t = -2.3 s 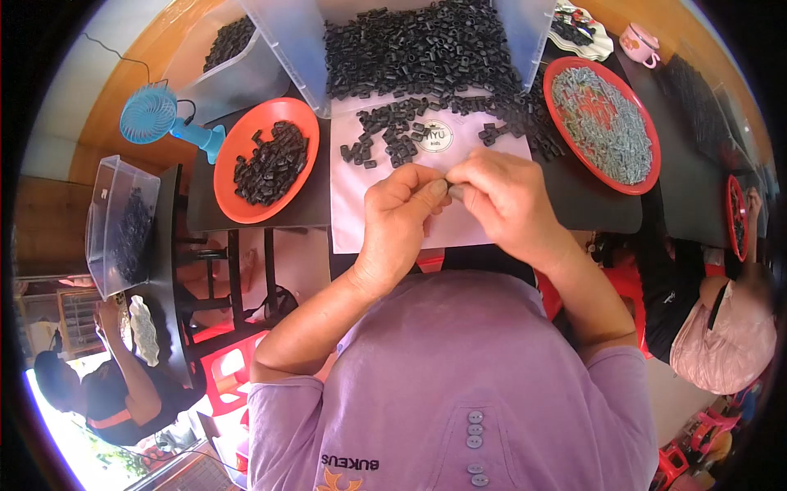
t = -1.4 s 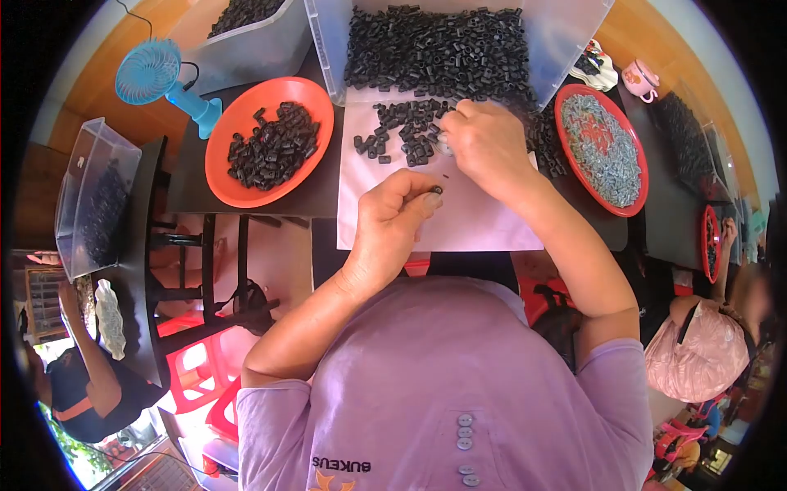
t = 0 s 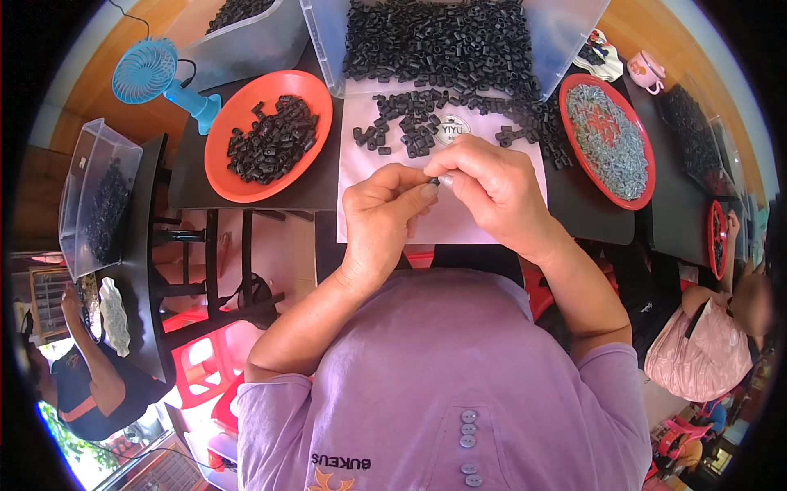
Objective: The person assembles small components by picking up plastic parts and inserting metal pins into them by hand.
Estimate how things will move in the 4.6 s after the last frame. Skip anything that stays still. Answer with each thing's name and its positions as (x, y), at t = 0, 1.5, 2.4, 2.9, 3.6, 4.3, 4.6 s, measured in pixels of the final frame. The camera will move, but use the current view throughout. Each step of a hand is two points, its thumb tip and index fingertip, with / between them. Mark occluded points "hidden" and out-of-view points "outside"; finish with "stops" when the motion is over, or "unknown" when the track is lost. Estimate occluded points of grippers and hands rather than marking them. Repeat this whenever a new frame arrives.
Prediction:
small silver metal pin: hidden hidden hidden hidden hidden (508, 113) (528, 129)
left hand: (429, 187)/(431, 182) (425, 189)/(428, 189) (427, 189)/(429, 192) (426, 186)/(430, 188) (422, 183)/(428, 177) (284, 126)/(287, 122) (391, 133)/(391, 126)
right hand: (454, 172)/(440, 167) (441, 176)/(431, 166) (425, 193)/(424, 184) (427, 189)/(424, 179) (423, 193)/(415, 165) (511, 119)/(515, 102) (532, 134)/(537, 125)

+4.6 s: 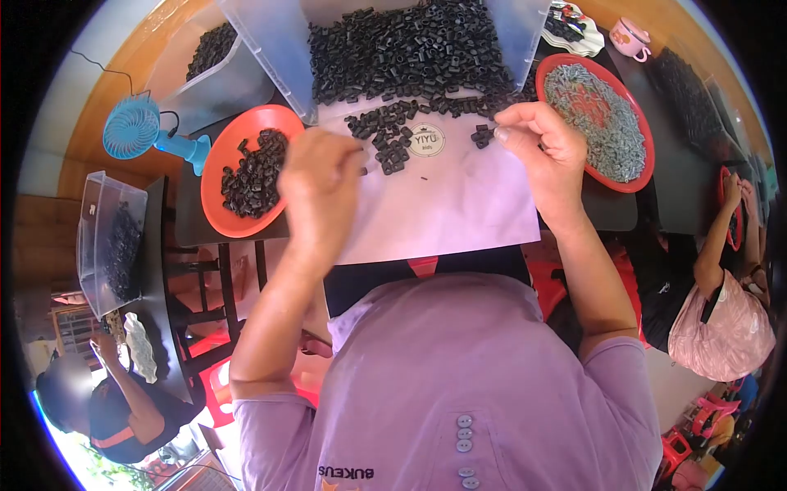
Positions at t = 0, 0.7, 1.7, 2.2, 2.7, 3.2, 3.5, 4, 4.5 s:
small silver metal pin: (496, 128) hidden (447, 182) (486, 143) (501, 130) (514, 131) stops
left hand: (358, 157)/(355, 151) (426, 146)/(424, 145) (430, 178)/(439, 185) (435, 113)/(438, 101) (423, 123)/(432, 111) (447, 120)/(462, 110) (452, 129)/(470, 121) (428, 118)/(442, 113) (441, 130)/(450, 126)
right hand: (501, 132)/(504, 121) (505, 430)/(479, 467) (450, 188)/(443, 168) (490, 149)/(485, 137) (505, 139)/(504, 127) (522, 137)/(516, 121) (523, 138)/(516, 124) (516, 144)/(516, 130) (521, 146)/(518, 131)

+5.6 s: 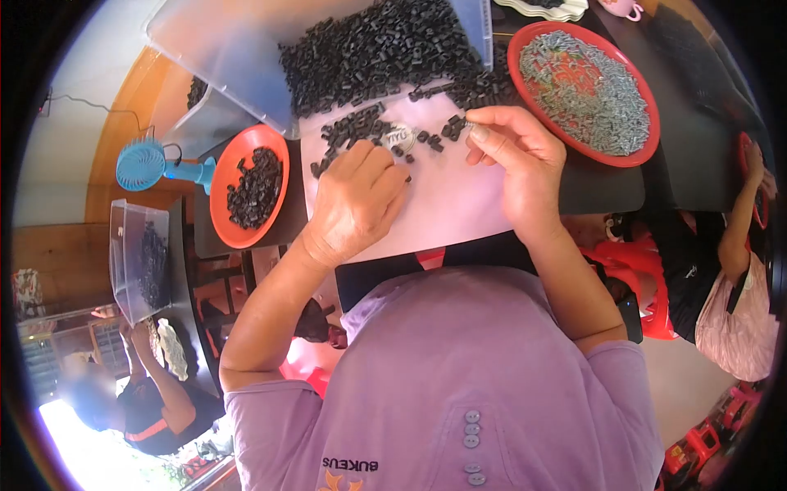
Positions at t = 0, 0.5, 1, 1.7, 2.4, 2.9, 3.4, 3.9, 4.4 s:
small black plastic roller: hidden (408, 158) (408, 158) (408, 158) (408, 158) (408, 158) (397, 170) (385, 182) (383, 181)
small silver metal pin: (469, 124) (445, 137) (420, 176) (391, 197) hidden hidden hidden hidden hidden
left hand: (395, 185)/(399, 180) (396, 205)/(384, 191) (386, 197)/(379, 191) (384, 194)/(392, 194) (380, 197)/(386, 191) (378, 202)/(383, 195) (372, 199)/(379, 193) (374, 196)/(381, 187) (375, 195)/(380, 194)
right hand: (477, 130)/(471, 115) (452, 142)/(448, 130) (429, 176)/(422, 167) (401, 202)/(381, 183) (450, 143)/(444, 134) (442, 142)/(435, 138) (411, 163)/(405, 156) (383, 183)/(381, 180) (384, 174)/(381, 172)

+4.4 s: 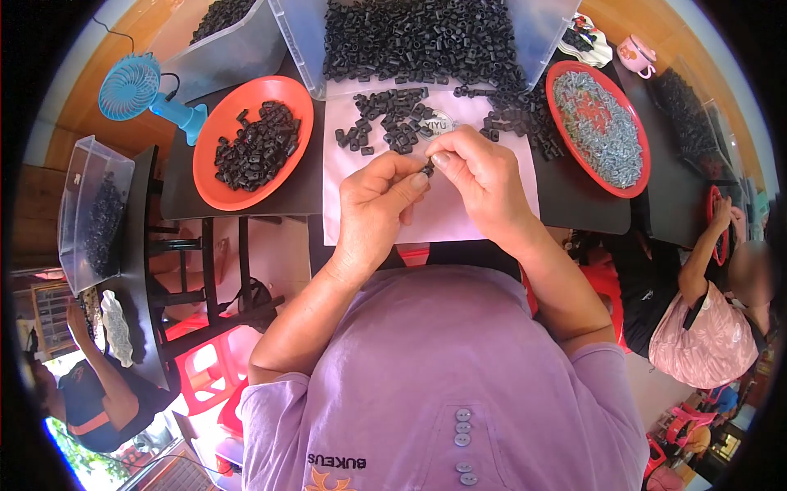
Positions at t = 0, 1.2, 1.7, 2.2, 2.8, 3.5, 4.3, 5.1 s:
black plastic housing: (428, 171) (429, 171) (438, 171) (445, 183) hidden hidden hidden hidden
left hand: (423, 175)/(427, 175) (424, 178)/(427, 175) (432, 179)/(433, 179) (437, 184)/(442, 184) (427, 179)/(431, 183) (372, 156)/(384, 157) (475, 146)/(472, 140) (479, 156)/(480, 157)
right hand: (439, 156)/(437, 153) (450, 160)/(432, 140) (457, 162)/(440, 153) (456, 174)/(449, 171) (434, 193)/(423, 171) (453, 157)/(430, 120) (533, 153)/(530, 142) (491, 171)/(498, 157)

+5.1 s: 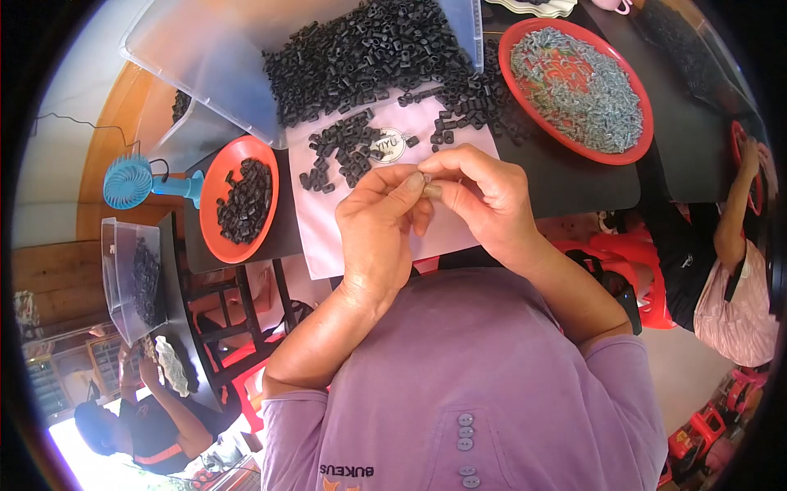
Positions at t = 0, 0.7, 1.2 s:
black plastic housing: (412, 141) (411, 168) (411, 185)
left hand: (414, 173)/(419, 172) (406, 160)/(413, 148) (416, 188)/(405, 181)
right hand: (430, 186)/(430, 170) (454, 168)/(456, 161) (450, 169)/(450, 162)

